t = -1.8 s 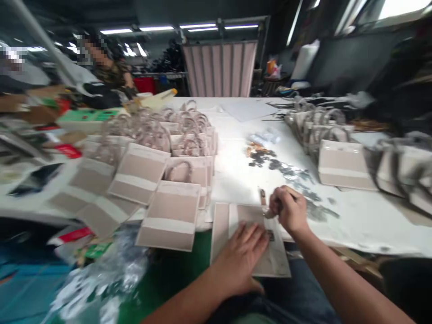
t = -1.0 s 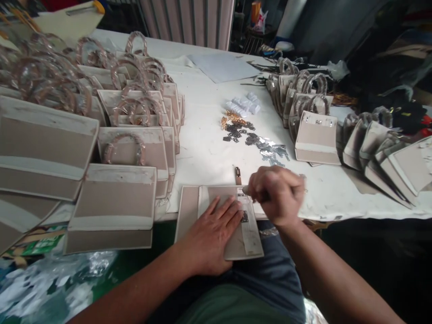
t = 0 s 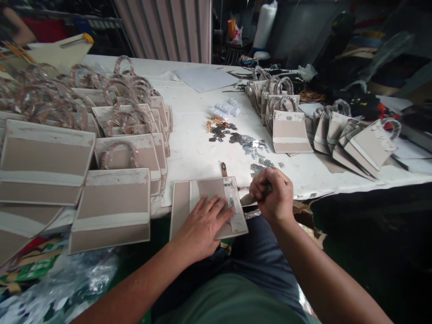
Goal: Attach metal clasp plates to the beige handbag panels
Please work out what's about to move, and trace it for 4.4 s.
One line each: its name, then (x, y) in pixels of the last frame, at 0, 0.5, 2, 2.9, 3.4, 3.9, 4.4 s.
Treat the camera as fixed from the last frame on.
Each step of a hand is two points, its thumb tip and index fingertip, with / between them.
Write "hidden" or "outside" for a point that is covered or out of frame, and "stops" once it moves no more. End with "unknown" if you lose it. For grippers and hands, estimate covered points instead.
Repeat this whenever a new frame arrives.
tape-wrapped hand tool: (254, 196) (240, 193) (235, 191) (213, 185) (223, 190) (228, 195) (313, 239)
left hand: (223, 236)/(234, 210) (228, 234)/(234, 208) (224, 236)/(233, 208) (222, 236)/(232, 212) (221, 237)/(232, 211) (222, 235)/(232, 212) (214, 221)/(229, 205)
right hand: (265, 169)/(265, 186) (249, 171)/(250, 186) (248, 166)/(248, 180) (194, 182)/(210, 194) (228, 168)/(236, 187) (234, 171)/(242, 188) (319, 213)/(317, 235)

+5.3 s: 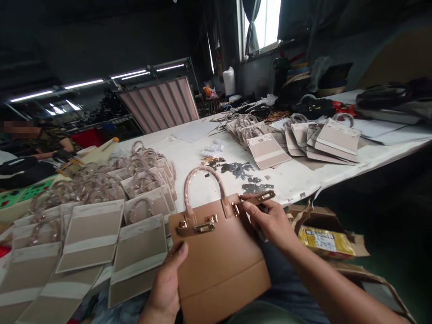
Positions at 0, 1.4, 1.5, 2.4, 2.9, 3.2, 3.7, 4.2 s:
beige and tan handbag panel with handle: (217, 257) (229, 232) (230, 233) (233, 241) (240, 245) (240, 241) (242, 241) (237, 249)
left hand: (187, 243)/(192, 233) (210, 218)/(208, 216) (211, 217)/(208, 213) (232, 215)/(226, 210) (239, 223)/(235, 223) (242, 224)/(239, 227) (242, 222)/(239, 225) (240, 228)/(240, 233)
right hand: (244, 204)/(245, 211) (238, 200)/(246, 209) (240, 197)/(245, 209) (239, 209)/(239, 209) (245, 216)/(249, 219) (247, 217)/(252, 222) (244, 212)/(250, 215) (245, 218)/(251, 229)

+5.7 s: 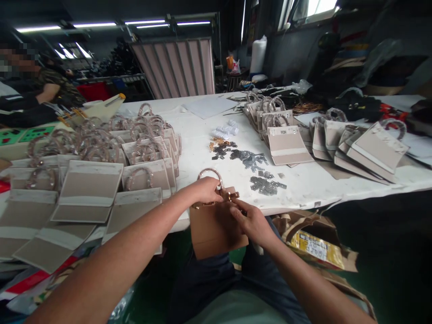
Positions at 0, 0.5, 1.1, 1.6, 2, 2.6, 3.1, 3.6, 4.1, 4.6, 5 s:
beige and tan handbag panel with handle: (217, 225) (216, 228) (215, 225) (212, 217) (212, 215) (213, 215) (213, 215) (210, 215) (201, 237) (195, 266) (238, 251)
tape-wrapped hand tool: hidden (249, 241) (218, 195) (205, 182) (205, 184) (205, 185) (204, 186) (219, 164) hidden hidden hidden
left hand: (220, 198)/(220, 195) (204, 204)/(205, 197) (196, 199)/(200, 197) (203, 203)/(200, 205) (204, 203)/(200, 205) (205, 204)/(200, 205) (204, 202)/(201, 204) (197, 199)/(195, 204) (184, 214)/(191, 216) outside/(167, 222) (185, 217)/(190, 201)
right hand: (231, 208)/(230, 199) (227, 205)/(228, 196) (215, 167)/(214, 169) (196, 158)/(195, 160) (191, 165)/(190, 167) (191, 165)/(191, 169) (190, 167)/(190, 170) (216, 138)/(213, 143) (194, 242)/(197, 211) (210, 245)/(201, 218) (242, 210)/(231, 208)

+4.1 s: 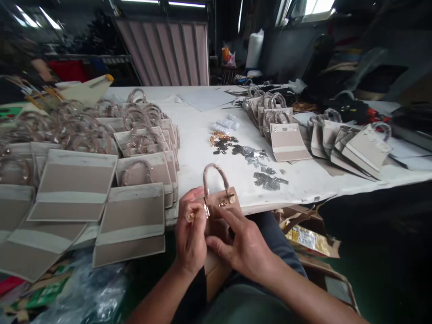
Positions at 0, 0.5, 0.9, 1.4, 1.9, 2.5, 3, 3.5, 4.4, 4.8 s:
beige and tan handbag panel with handle: (220, 234) (238, 266) (260, 247) (258, 231) (253, 216) (253, 213) (253, 213) (252, 215) (254, 213) (255, 219)
tape-wrapped hand tool: hidden hidden hidden hidden (263, 171) (244, 197) (231, 194) (210, 208) (236, 197) (242, 198)
left hand: (202, 210)/(207, 212) outside/(210, 219) (201, 213)/(200, 196) (229, 232)/(229, 226) (230, 219)/(228, 217) (232, 211)/(232, 218) (232, 212)/(231, 218) (228, 211)/(225, 210) (232, 214)/(231, 220) (233, 218)/(232, 220)
right hand: (211, 239)/(212, 207) (242, 243)/(229, 214) (262, 205)/(249, 203) (245, 202)/(237, 203) (248, 155)/(249, 161) (257, 172)/(257, 188) (221, 190)/(232, 204) (196, 211)/(212, 217) (231, 190)/(240, 205) (238, 200)/(237, 199)

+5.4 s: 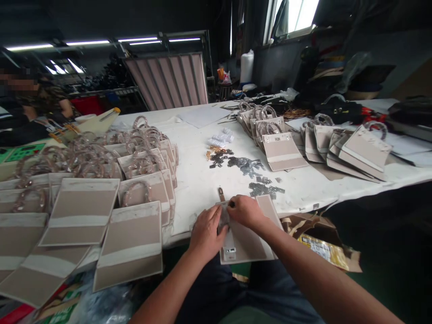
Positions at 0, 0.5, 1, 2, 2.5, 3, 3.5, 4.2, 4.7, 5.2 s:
tape-wrapped hand tool: (232, 204) (230, 215) (228, 212) (249, 175) (228, 202) (227, 202) (230, 205) (230, 199) (232, 205) (233, 208)
small silver clasp plate: hidden hidden hidden (241, 179) (220, 209) (220, 210) (223, 211) stops
left hand: (224, 225)/(225, 206) (221, 223)/(224, 207) (220, 222)/(224, 208) (222, 225)/(222, 209) (224, 226)/(221, 210) (225, 226)/(221, 210) (224, 223)/(221, 209) (219, 213)/(222, 206) stops
right hand: (230, 206)/(232, 208) (231, 214)/(231, 215) (227, 215)/(227, 214) (243, 182)/(243, 184) (226, 208)/(224, 211) (225, 209)/(225, 211) (226, 208)/(228, 208) (226, 206)/(227, 209) (230, 210)/(224, 208) (231, 211)/(226, 210)

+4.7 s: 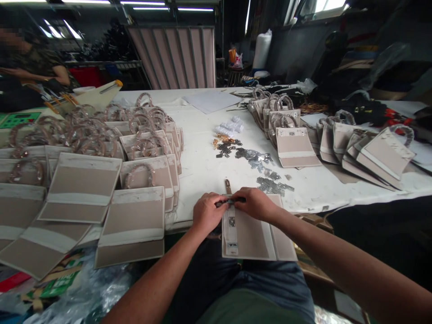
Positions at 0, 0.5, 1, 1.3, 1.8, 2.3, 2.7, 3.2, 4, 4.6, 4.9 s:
beige and tan handbag panel with handle: (257, 229) (257, 228) (256, 227) (256, 227) (256, 227) (257, 228) (257, 227) (257, 227) (254, 222) stops
tape-wrapped hand tool: (239, 199) (239, 202) (241, 200) (240, 200) (241, 201) (240, 202) (240, 202) (238, 201) (252, 192) (231, 177) (230, 183)
left hand: (226, 204)/(228, 200) (226, 205)/(228, 202) (226, 206)/(228, 202) (226, 204)/(229, 200) (226, 204)/(229, 201) (227, 205)/(229, 202) (226, 204)/(229, 201) (225, 203)/(226, 202) (231, 197)/(228, 198) (228, 199)/(227, 199) (227, 201)/(227, 200)
right hand: (236, 203)/(230, 201) (237, 205)/(232, 203) (237, 203)/(232, 201) (237, 204)/(231, 201) (237, 204)/(230, 201) (237, 205)/(230, 201) (236, 203)/(231, 202) (234, 202)/(232, 201) (254, 168)/(257, 183) (221, 168)/(229, 183) (224, 168)/(233, 184)

